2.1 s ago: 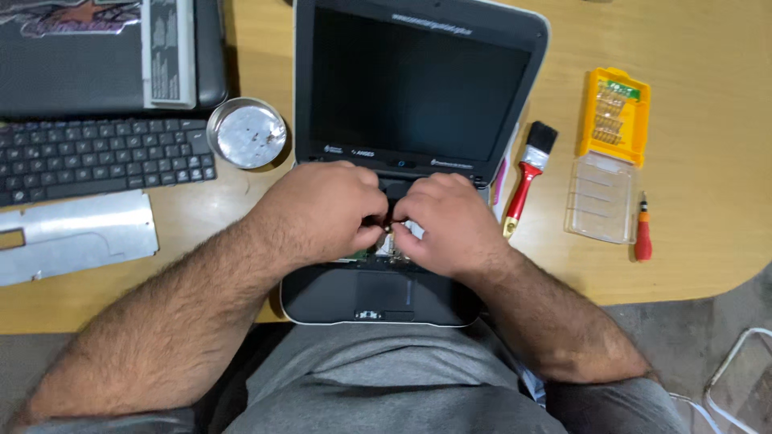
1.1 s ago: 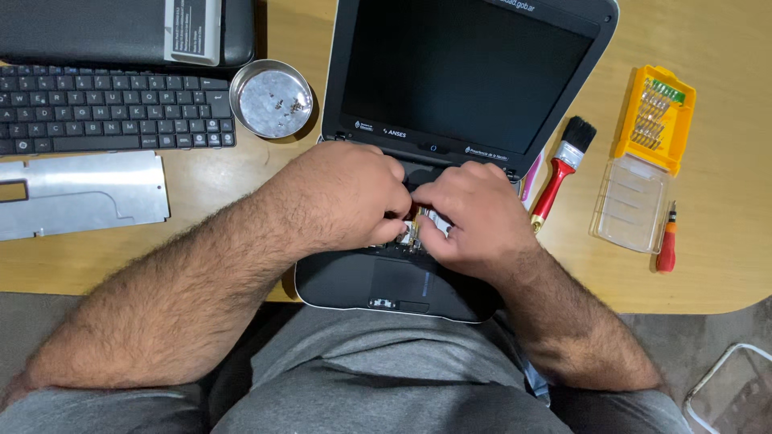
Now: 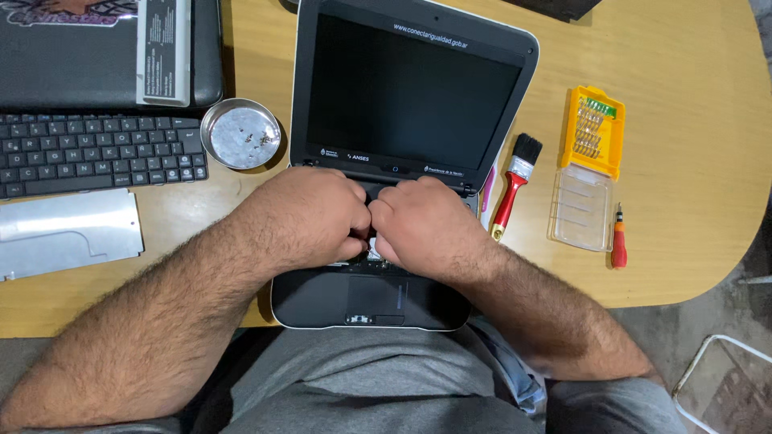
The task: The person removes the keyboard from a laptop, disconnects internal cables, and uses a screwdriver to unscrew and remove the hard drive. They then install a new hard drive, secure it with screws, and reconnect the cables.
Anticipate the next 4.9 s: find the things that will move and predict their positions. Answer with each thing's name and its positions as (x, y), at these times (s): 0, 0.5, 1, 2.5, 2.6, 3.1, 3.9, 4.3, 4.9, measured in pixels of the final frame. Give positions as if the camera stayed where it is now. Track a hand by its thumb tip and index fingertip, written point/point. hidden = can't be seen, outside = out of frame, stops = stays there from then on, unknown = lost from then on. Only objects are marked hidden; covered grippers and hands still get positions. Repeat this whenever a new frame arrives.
left hand: (359, 241)/(352, 239) (358, 241)/(351, 241) (357, 241)/(351, 239) (350, 245)/(354, 239) (351, 244)/(354, 238) (352, 246)/(352, 237) (327, 241)/(328, 250) stops
right hand: (375, 230)/(384, 217) (376, 231)/(383, 220) (374, 236)/(386, 224) (382, 228)/(391, 226) (380, 228)/(389, 228) (380, 224)/(388, 226) (380, 223)/(384, 231) stops

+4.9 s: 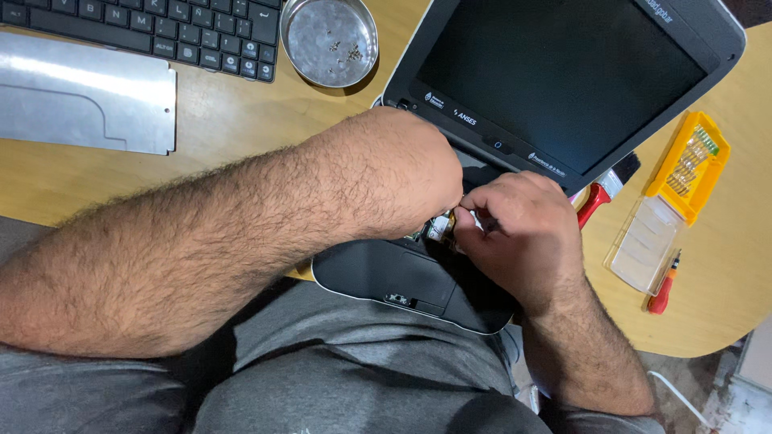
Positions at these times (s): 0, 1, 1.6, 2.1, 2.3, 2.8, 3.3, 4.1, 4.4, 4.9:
left hand: (392, 203)/(391, 216) (393, 203)/(396, 214) (395, 203)/(396, 215) (396, 203)/(399, 214) (399, 200)/(402, 215) (429, 220)/(428, 228) (420, 224)/(423, 228) (434, 247)/(420, 228) (435, 246)/(414, 220) (416, 213)/(405, 211)
right hand: (459, 204)/(465, 215) (460, 206)/(465, 215) (466, 204)/(462, 218) (466, 207)/(466, 216) (466, 206)/(465, 214) (474, 209)/(475, 219) (462, 216)/(465, 217) (458, 217)/(457, 210) (456, 211)/(460, 207) (462, 207)/(461, 211)

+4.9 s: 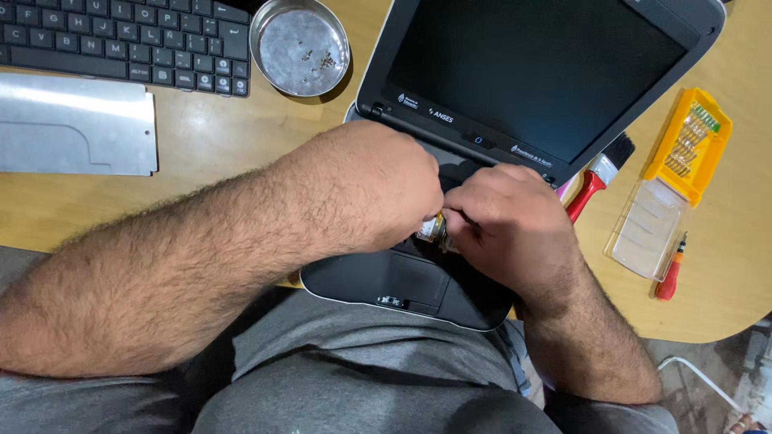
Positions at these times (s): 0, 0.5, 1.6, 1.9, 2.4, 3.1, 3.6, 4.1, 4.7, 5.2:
small orange ribbon cable with connector: (440, 217) (438, 212) (437, 213) (439, 216) (437, 212) hidden hidden (442, 204) (449, 202) (447, 208)
left hand: (400, 216)/(390, 215) (414, 214)/(414, 202) (367, 208)/(378, 220) (374, 209)/(373, 225) (368, 211)/(379, 226) (370, 218)/(380, 226) (376, 212)/(383, 223) (380, 212)/(385, 224) (414, 209)/(404, 210) (423, 214)/(409, 205)
right hand: (446, 207)/(446, 211) (460, 203)/(453, 222) (438, 203)/(437, 207) (443, 202)/(436, 206) (442, 204)/(438, 210) (449, 204)/(449, 214) (442, 210)/(441, 207) (446, 212)/(440, 197) (477, 203)/(469, 196) (477, 202)/(474, 199)

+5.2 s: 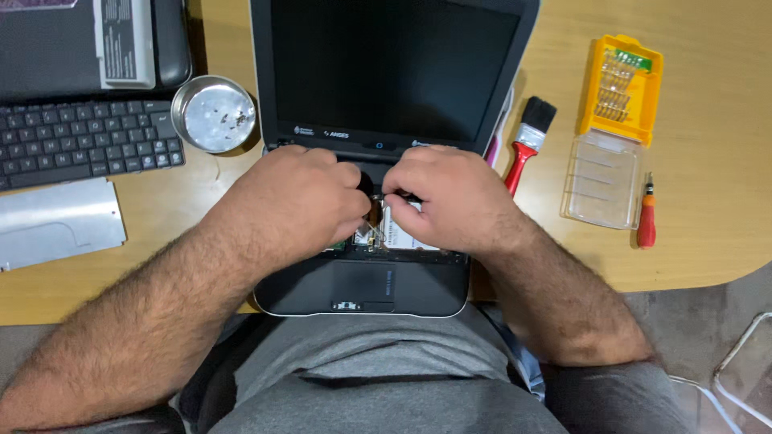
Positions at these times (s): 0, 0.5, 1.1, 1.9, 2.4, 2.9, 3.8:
left hand: (357, 221)/(343, 217) (356, 224)/(345, 218) (352, 247)/(346, 232) (345, 246)/(337, 235) (345, 251)/(336, 239) (351, 221)/(350, 216) (312, 211)/(317, 202)
right hand: (391, 198)/(390, 196) (391, 199)/(389, 195) (421, 188)/(420, 198) (408, 236)/(399, 217) (403, 243)/(407, 230) (457, 225)/(465, 232) (390, 314)/(393, 251)

